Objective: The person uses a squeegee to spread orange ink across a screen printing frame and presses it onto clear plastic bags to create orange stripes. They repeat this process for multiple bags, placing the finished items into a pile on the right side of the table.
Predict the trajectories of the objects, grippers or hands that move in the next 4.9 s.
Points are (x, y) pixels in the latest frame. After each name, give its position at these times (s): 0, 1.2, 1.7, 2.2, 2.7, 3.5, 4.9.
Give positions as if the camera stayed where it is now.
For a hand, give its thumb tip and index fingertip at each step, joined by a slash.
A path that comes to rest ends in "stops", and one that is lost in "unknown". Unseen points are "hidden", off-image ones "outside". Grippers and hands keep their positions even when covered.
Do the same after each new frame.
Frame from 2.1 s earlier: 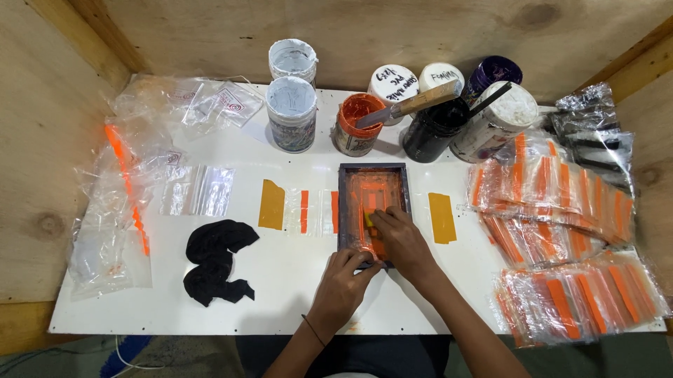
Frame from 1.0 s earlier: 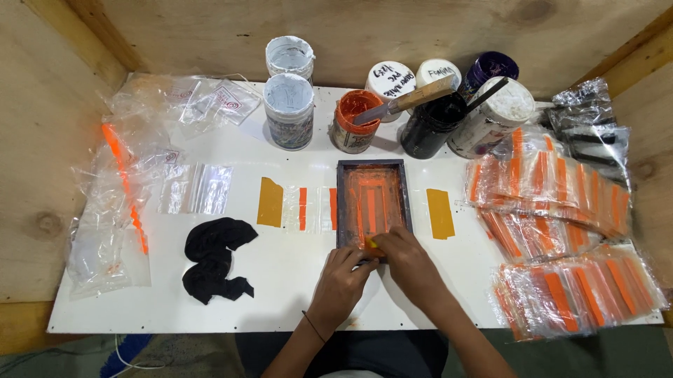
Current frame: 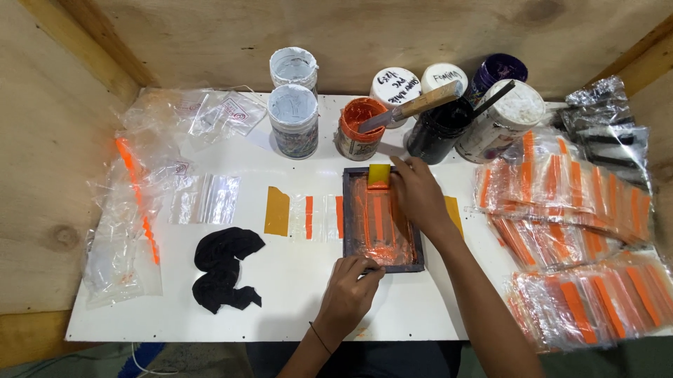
screen printing frame: (382, 218) (382, 219) (382, 218) (382, 217) (383, 216) (382, 216) (375, 282)
orange-striped plastic bag strip: (329, 217) (329, 218) (329, 218) (330, 218) (331, 218) (330, 218) (357, 207)
left hand: (377, 274)/(383, 271) (294, 212)/(297, 199) stops
right hand: (394, 175)/(392, 157) (405, 202)/(411, 185) (406, 201)/(412, 186) (406, 202)/(412, 186) (406, 201)/(412, 185) (406, 201)/(412, 185) (402, 264)/(410, 240)

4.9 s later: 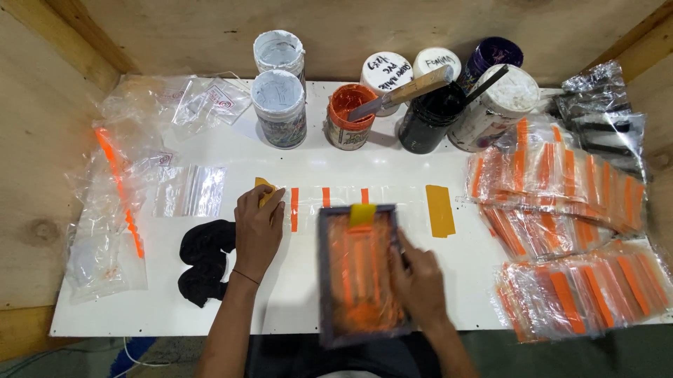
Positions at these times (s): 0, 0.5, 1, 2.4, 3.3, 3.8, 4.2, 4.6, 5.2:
yellow squeegee: (362, 216) (362, 216) (362, 216) (362, 216) (403, 168) (405, 184) (404, 187) (405, 203) (406, 224)
screen printing frame: (364, 273) (412, 212) stops
orange-striped plastic bag strip: (347, 197) (353, 210) stops
left hand: (279, 206)/(284, 191) (282, 204)/(284, 192) (282, 204)/(284, 192) (283, 203)/(284, 190) (410, 279)/(414, 267) (402, 271)/(419, 264) stops
right hand: (392, 255)/(400, 231) (438, 195)/(441, 181) (436, 194)/(439, 179) (442, 185)/(441, 178) (417, 166)/(414, 164) (429, 191)/(409, 183) (425, 193)/(407, 184) (417, 215)/(408, 202) (421, 239)/(410, 222)

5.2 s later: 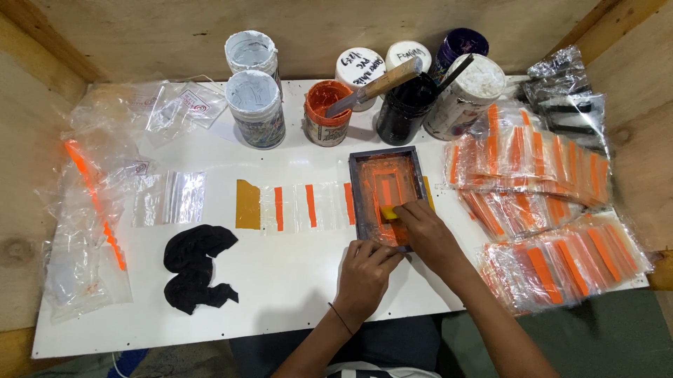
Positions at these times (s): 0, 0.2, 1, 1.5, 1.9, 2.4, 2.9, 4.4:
yellow squeegee: (389, 213) (391, 220) (396, 184) (383, 163) (386, 157) stops
left hand: (387, 256)/(403, 250) (390, 256)/(402, 250) (382, 256)/(400, 253) (383, 256)/(401, 252) (384, 257)/(401, 252) (333, 215)/(339, 213) (262, 194)/(263, 185) (262, 198)/(264, 185)
right hand: (404, 227)/(393, 212) (403, 235)/(393, 218) (404, 190)/(398, 180) (398, 167)/(385, 163) (420, 164)/(419, 149) (411, 177)/(416, 160) stops

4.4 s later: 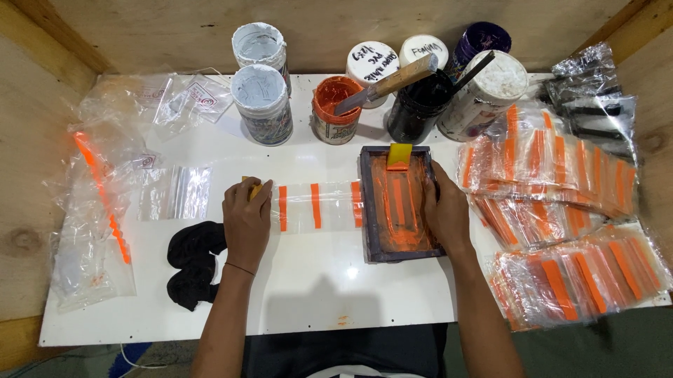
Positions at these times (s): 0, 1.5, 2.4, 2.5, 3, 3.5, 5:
screen printing frame: (402, 203) (402, 204) (401, 204) (401, 205) (401, 204) (399, 218) (355, 284)
right hand: (425, 178)/(429, 161) (430, 181)/(432, 162) (431, 179)/(434, 162) (430, 178)/(433, 161) (431, 180)/(433, 161) (422, 182)/(425, 161) (408, 188)/(405, 176)

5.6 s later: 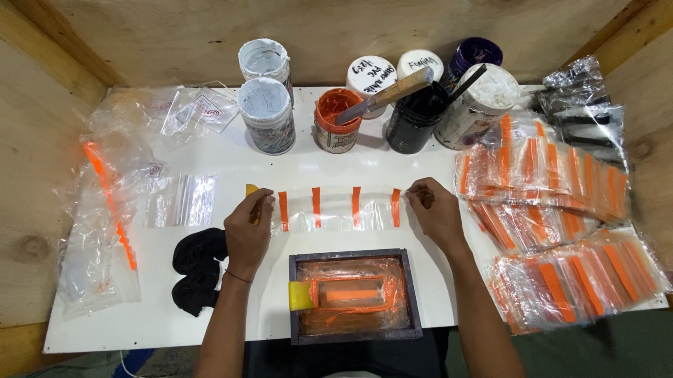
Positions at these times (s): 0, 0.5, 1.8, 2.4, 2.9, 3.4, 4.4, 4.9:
orange-striped plastic bag strip: (339, 208) (358, 205) (671, 297) (647, 285) (650, 284) (633, 280) (642, 318) (642, 318)
left hand: (269, 200)/(270, 193) (276, 201)/(281, 196) (565, 316)/(561, 294) (559, 300)/(557, 279) (555, 300)/(558, 281) (554, 301)/(560, 281) (533, 291)/(531, 268) (353, 204)/(359, 193)
right hand: (409, 195)/(409, 191) (423, 198)/(425, 191) outside outside outside (668, 249)/(660, 237) (640, 213)/(634, 213) (402, 215)/(395, 203)

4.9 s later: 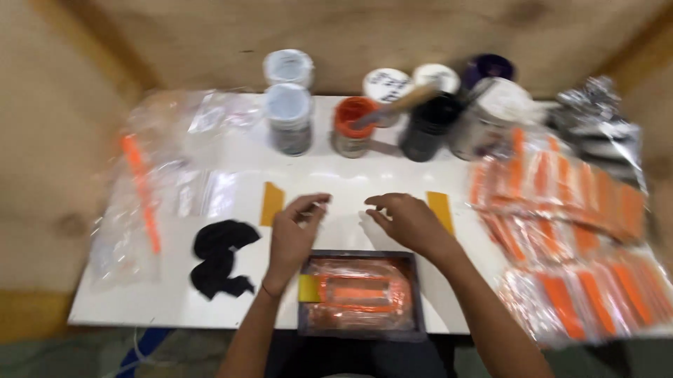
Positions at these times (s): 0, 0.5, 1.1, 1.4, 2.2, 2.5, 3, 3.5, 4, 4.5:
clear unprinted plastic bag strip: hidden (236, 187) (211, 199) (209, 195) (205, 203) (213, 203) (218, 200) (253, 194) (277, 203) (295, 205)
left hand: (326, 207)/(330, 195) (225, 195)/(226, 186) (200, 197)/(193, 190) (198, 201)/(197, 198) (214, 204)/(201, 190) (202, 207)/(207, 184) (218, 204)/(202, 179) (245, 208)/(247, 203) (223, 214)/(231, 203) (211, 212)/(217, 203)
right hand: (374, 212)/(367, 202) (245, 193)/(240, 186) (217, 198)/(214, 194) (216, 196)/(215, 194) (214, 193)/(211, 196) (215, 197)/(223, 179) (222, 190)/(225, 200) (277, 188)/(280, 189) (317, 196)/(316, 192) (360, 196)/(355, 192)

